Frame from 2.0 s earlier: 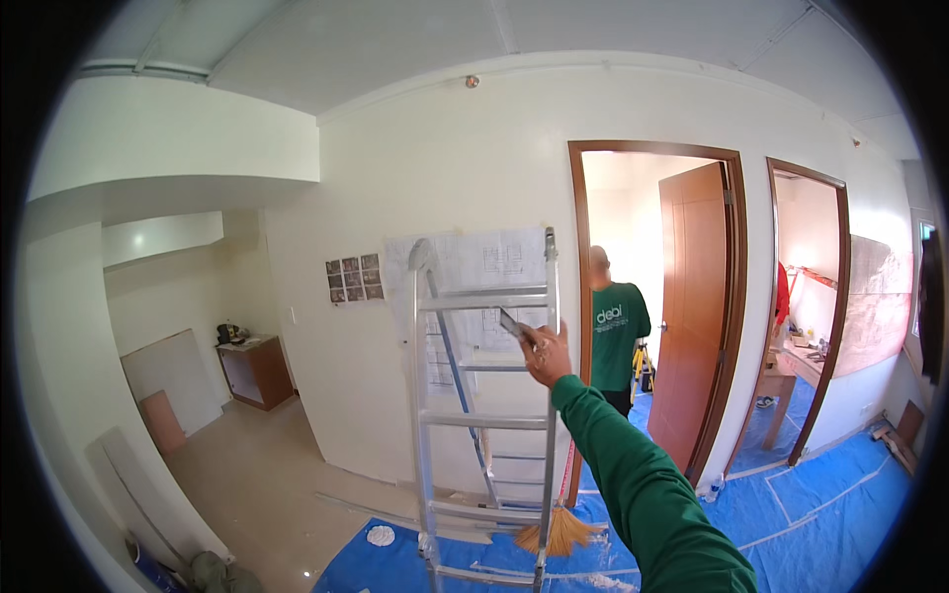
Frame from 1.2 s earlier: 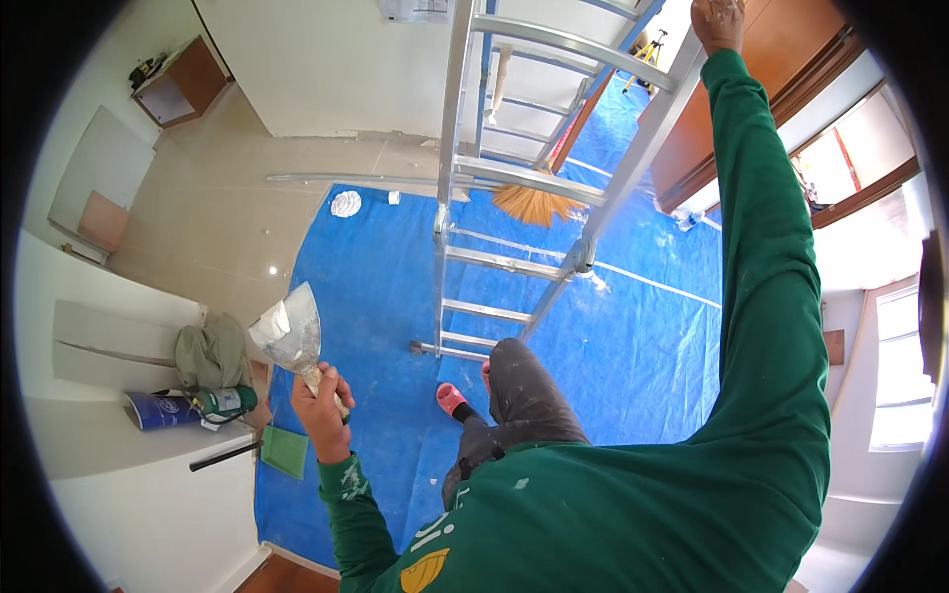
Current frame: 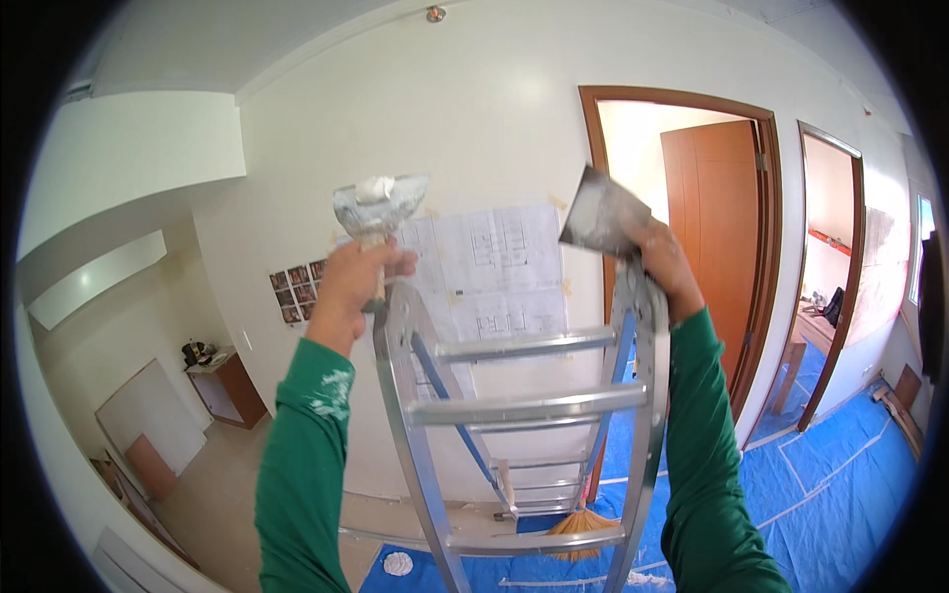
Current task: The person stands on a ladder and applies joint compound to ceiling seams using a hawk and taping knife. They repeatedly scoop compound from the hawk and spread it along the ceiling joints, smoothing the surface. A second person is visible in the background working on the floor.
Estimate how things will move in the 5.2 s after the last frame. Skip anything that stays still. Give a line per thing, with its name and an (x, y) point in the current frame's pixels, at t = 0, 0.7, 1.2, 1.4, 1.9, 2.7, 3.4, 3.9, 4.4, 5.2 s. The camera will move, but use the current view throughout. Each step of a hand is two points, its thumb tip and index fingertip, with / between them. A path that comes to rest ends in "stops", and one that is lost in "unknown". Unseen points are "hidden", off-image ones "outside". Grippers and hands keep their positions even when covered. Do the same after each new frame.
wide putty knife with handle: (377, 216) (415, 230) (386, 277) (395, 275) (396, 245) (401, 284) (430, 311) (446, 311) (429, 317) (406, 302)
rectangular dark steel scraper blade: (603, 215) (612, 228) (651, 241) (650, 249) (658, 261) (608, 324) (593, 315) (585, 321) (581, 309) (473, 298)
left hand: (395, 252)/(397, 248) (421, 260)/(424, 263) (414, 247)/(407, 253) (418, 252)/(422, 261) (410, 258)/(413, 258) (412, 304)/(406, 305) (433, 340)/(421, 333) (442, 337)/(432, 335) (435, 338)/(427, 340) (446, 318)/(435, 320)
right hand: (624, 209)/(612, 226) (633, 225)/(616, 232) (649, 217)/(636, 218) (650, 208)/(637, 211) (675, 230)/(662, 224) (626, 315)/(622, 320) (588, 316)/(590, 320) (599, 331)/(596, 321) (592, 307)/(596, 319) (479, 296)/(469, 306)

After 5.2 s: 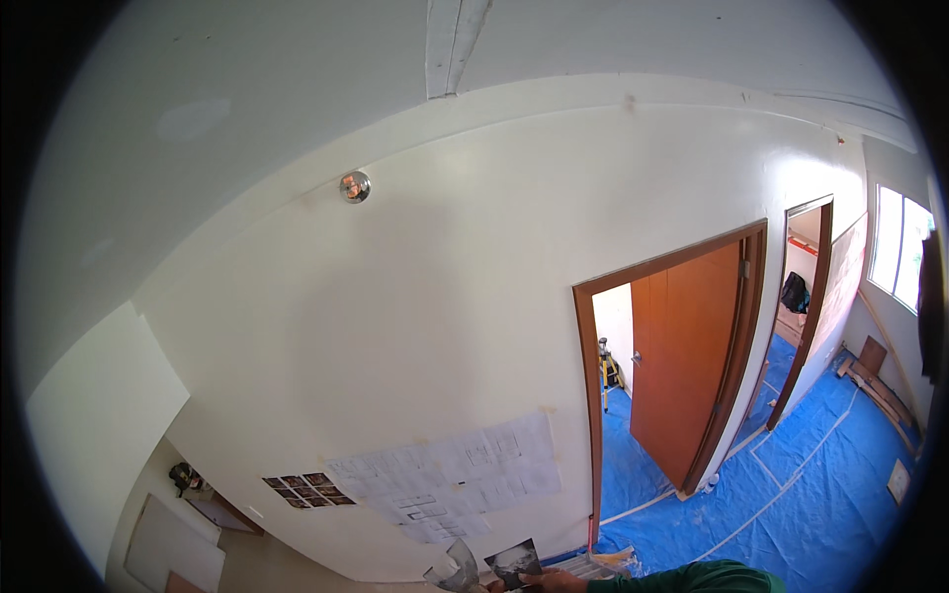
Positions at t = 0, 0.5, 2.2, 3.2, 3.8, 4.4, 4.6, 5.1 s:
wide putty knife with handle: (457, 572) (434, 585) (422, 574) (449, 556) (471, 588) (475, 588) stops
rectangular dark steel scraper blade: (515, 565) (489, 584) (478, 566) (552, 449) (484, 109) (470, 88) (471, 82) (472, 74)
left hand: (497, 580)/(489, 582) outside (474, 586)/(462, 585) (492, 572)/(484, 569) outside outside stops
right hand: (528, 580)/(517, 577) (529, 442)/(525, 437) (510, 475)/(497, 460) (560, 457)/(553, 454) (501, 103)/(491, 106) (490, 74)/(480, 77) (497, 72)/(486, 69) (493, 64)/(482, 61)

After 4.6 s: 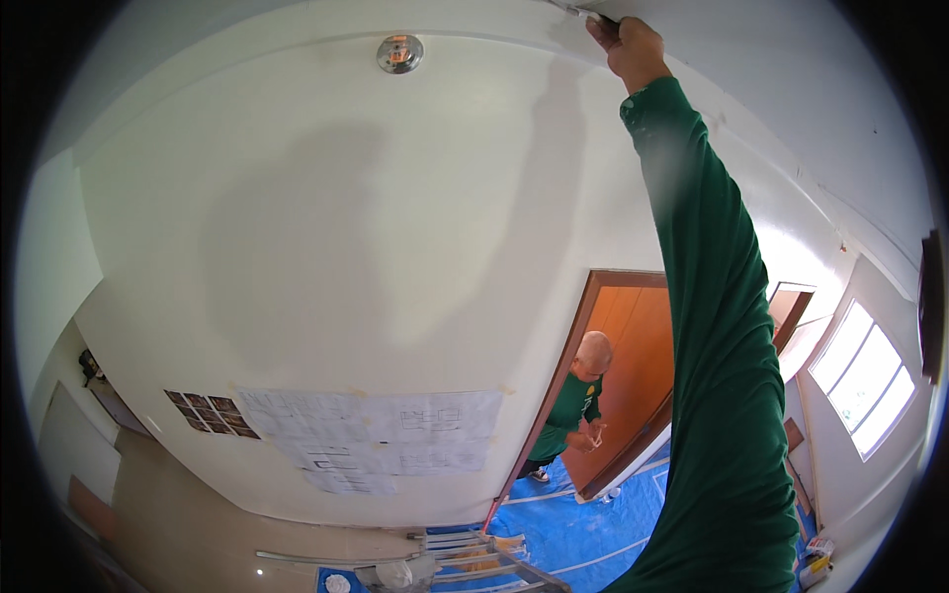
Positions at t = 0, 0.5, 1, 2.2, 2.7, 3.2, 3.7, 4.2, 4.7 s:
rectangular dark steel scraper blade: (587, 15) (593, 8) (596, 14) (598, 20) (596, 21) (612, 48) (622, 56) (610, 60) (563, 257)
right hand: (623, 21)/(610, 12) (623, 12)/(611, 2) (624, 22)/(616, 14) (632, 31)/(625, 25) (628, 34)/(622, 25) (629, 47)/(618, 42) (628, 30)/(620, 37) (620, 45)/(614, 46) (581, 283)/(581, 287)

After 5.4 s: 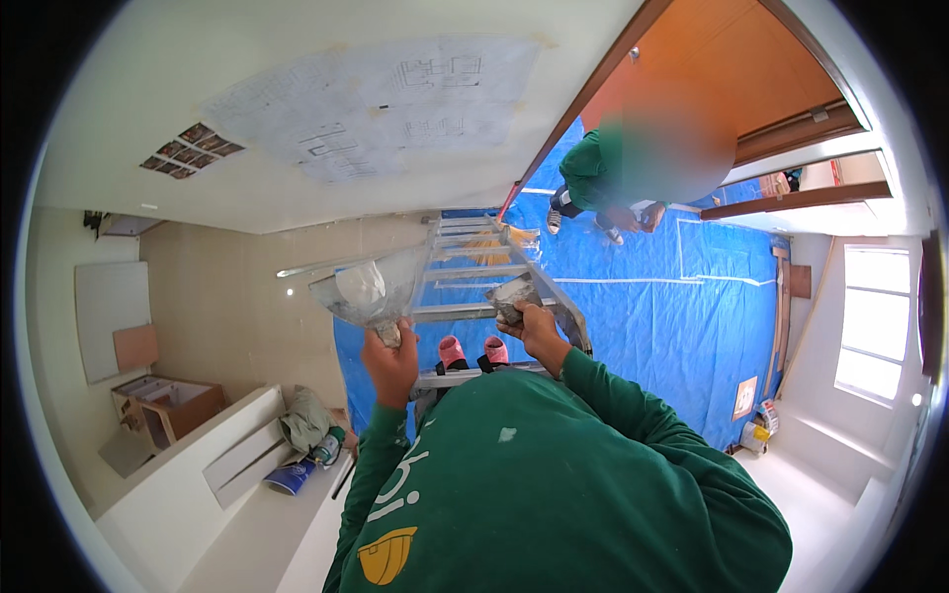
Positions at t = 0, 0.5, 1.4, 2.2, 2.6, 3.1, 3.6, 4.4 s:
wide putty knife with handle: (372, 298) (370, 292) (453, 278) (471, 196) (458, 192) (308, 224) (359, 271) (361, 269)
rectangular dark steel scraper blade: (515, 299) (522, 308) (590, 239) (660, 172) (591, 200) hidden hidden hidden
left hand: (403, 323)/(397, 320) (403, 319)/(396, 318) (444, 281)/(449, 253) (428, 259)/(457, 242) (440, 260)/(462, 249) (335, 281)/(340, 272) (397, 295)/(390, 287) (391, 291)/(388, 285)
right hand: (516, 300)/(511, 304) (521, 312)/(517, 314) (605, 254)/(588, 231) (691, 214)/(652, 167) (631, 244)/(585, 204) unknown

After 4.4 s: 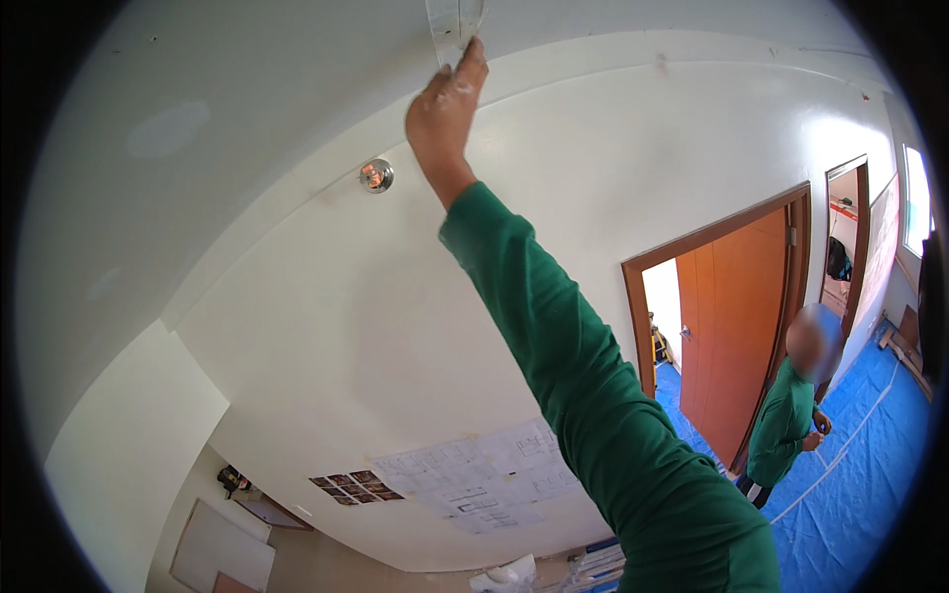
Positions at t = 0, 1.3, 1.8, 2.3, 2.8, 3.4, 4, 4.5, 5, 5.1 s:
wide putty knife with handle: (506, 578) (509, 514) (404, 521) (527, 572) (528, 570) (528, 568) (503, 543) (475, 502) (509, 518) (514, 537)
rectangular dark steel scraper blade: (469, 42) (573, 456) (511, 335) outside outside outside (550, 486) (559, 471) (542, 443) (538, 351)
left hand: (529, 590)/(527, 588) (504, 552)/(519, 543) (425, 560)/(441, 554) (533, 577)/(537, 580) (527, 573)/(534, 577) (510, 574)/(522, 580) (474, 569)/(497, 564) (489, 537)/(478, 539) (505, 552)/(498, 547) (519, 570)/(509, 564)
right hand: (443, 75)/(475, 42) (615, 463)/(571, 469) (556, 349)/(510, 338) (452, 14)/outside (446, 52)/outside (336, 76)/outside (592, 491)/(536, 491) (583, 470)/(566, 472) (569, 434)/(546, 431) (567, 348)/(542, 338)

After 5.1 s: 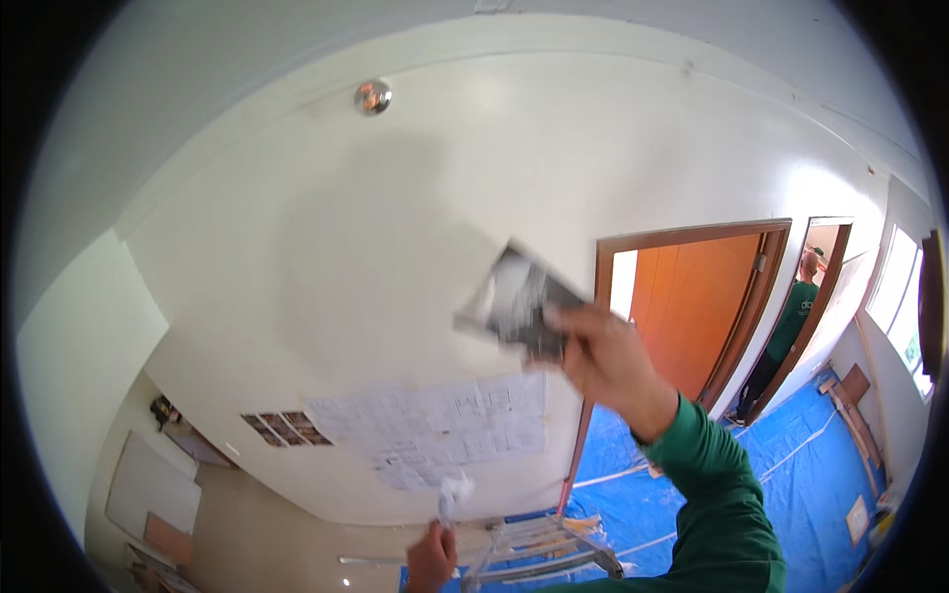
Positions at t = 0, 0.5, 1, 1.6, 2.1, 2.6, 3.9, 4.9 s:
wide putty knife with handle: (451, 500) (460, 546) (462, 546) (456, 548) (485, 464) (455, 447) hidden hidden
rectangular dark steel scraper blade: (520, 302) (514, 31) (503, 10) (539, 58) (521, 437) (553, 459) hidden hidden
left hand: (454, 535)/(443, 528) (471, 573)/(456, 565) (470, 572)/(458, 566) (460, 570)/(455, 564) (452, 501)/(479, 497) (467, 492)/(461, 481) (483, 514)/(486, 516) (483, 516)/(489, 522)
right hand: (553, 303)/(526, 290) (526, 29)/(518, 25) (514, 1)/(507, 5) (544, 70)/(534, 58) (543, 445)/(518, 429) (577, 453)/(556, 436) unknown

